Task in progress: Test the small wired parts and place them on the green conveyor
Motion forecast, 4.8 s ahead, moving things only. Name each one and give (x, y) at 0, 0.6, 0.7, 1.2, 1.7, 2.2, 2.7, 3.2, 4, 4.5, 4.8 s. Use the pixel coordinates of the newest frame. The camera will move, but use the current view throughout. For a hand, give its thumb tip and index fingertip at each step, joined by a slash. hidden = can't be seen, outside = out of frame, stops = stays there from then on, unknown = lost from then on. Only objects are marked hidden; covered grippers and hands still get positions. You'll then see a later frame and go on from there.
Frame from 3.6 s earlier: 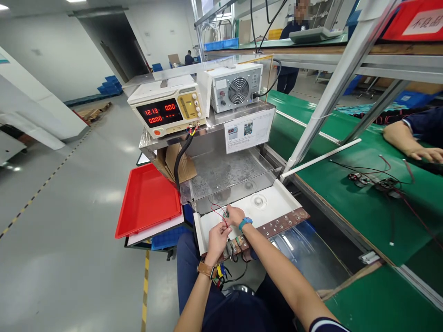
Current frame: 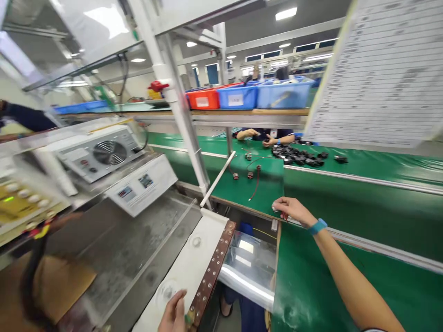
small motor with red-black lead: (276, 207) (157, 307) (157, 308) (159, 306) (165, 298) (165, 298) (163, 300) (163, 303) (246, 187) (252, 177) (252, 179)
left hand: (185, 296)/(185, 291) outside outside outside (174, 314)/(175, 312) (180, 314)/(179, 313) (179, 317)/(177, 318) (177, 326)/(176, 322) (170, 313)/(174, 308) unknown
right hand: (274, 205)/(274, 207) (153, 301)/(163, 291) (154, 305)/(163, 292) (169, 304)/(163, 294) (168, 305)/(164, 297) (167, 307)/(164, 296) (167, 308)/(164, 298) (167, 309)/(163, 302) (242, 185)/(245, 187) (253, 182)/(255, 176) (284, 211)/(284, 209)

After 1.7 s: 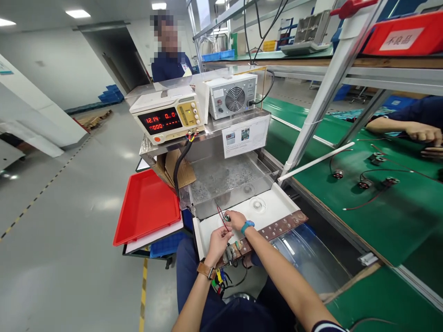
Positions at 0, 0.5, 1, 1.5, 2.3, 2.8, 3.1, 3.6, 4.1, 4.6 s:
small motor with red-black lead: hidden hidden hidden hidden outside outside outside (421, 324) (235, 213) (224, 220)
small motor with red-black lead: (227, 218) (227, 218) (226, 218) (225, 219) (366, 189) stops
right hand: (226, 223)/(225, 217) (225, 223)/(225, 216) (225, 224)/(224, 217) (225, 224)/(224, 219) (368, 184)/(367, 189) (366, 190)/(376, 185) (409, 254)/(407, 253) (399, 313)/(400, 301) (233, 217)/(234, 212) (220, 225)/(225, 217)

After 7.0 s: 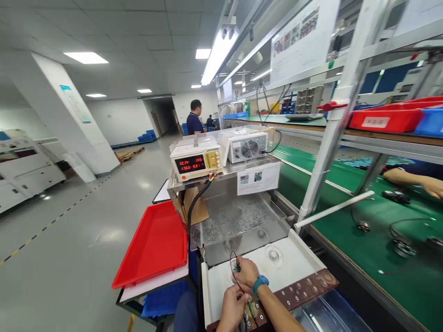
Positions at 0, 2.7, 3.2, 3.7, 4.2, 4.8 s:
small motor with red-black lead: hidden outside (348, 320) (238, 265) (238, 266) (239, 268)
right hand: (236, 271)/(237, 265) outside (343, 331)/(331, 305) (236, 270)/(238, 263) (234, 274)/(239, 264) (236, 273)/(239, 264)

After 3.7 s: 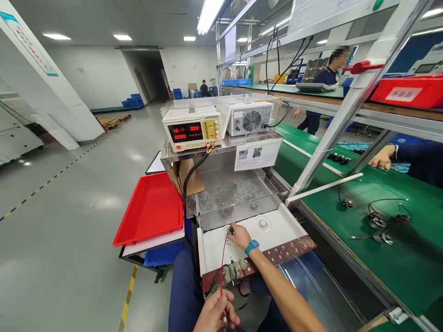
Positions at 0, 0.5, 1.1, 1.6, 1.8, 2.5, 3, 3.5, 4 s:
left hand: (225, 291)/(231, 300) (233, 259)/(238, 267) (242, 251)/(243, 252) stops

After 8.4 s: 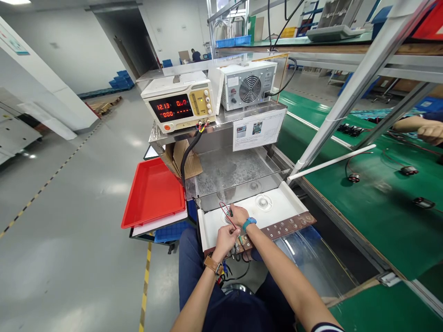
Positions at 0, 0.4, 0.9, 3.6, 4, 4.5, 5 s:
small motor with red-black lead: hidden hidden hidden (442, 287) (251, 211) (226, 215) (229, 215)
right hand: (228, 216)/(230, 210) (227, 216)/(230, 210) (227, 216)/(229, 211) outside/(424, 276) (240, 212)/(245, 211) (229, 216)/(227, 212) (232, 218)/(227, 210)

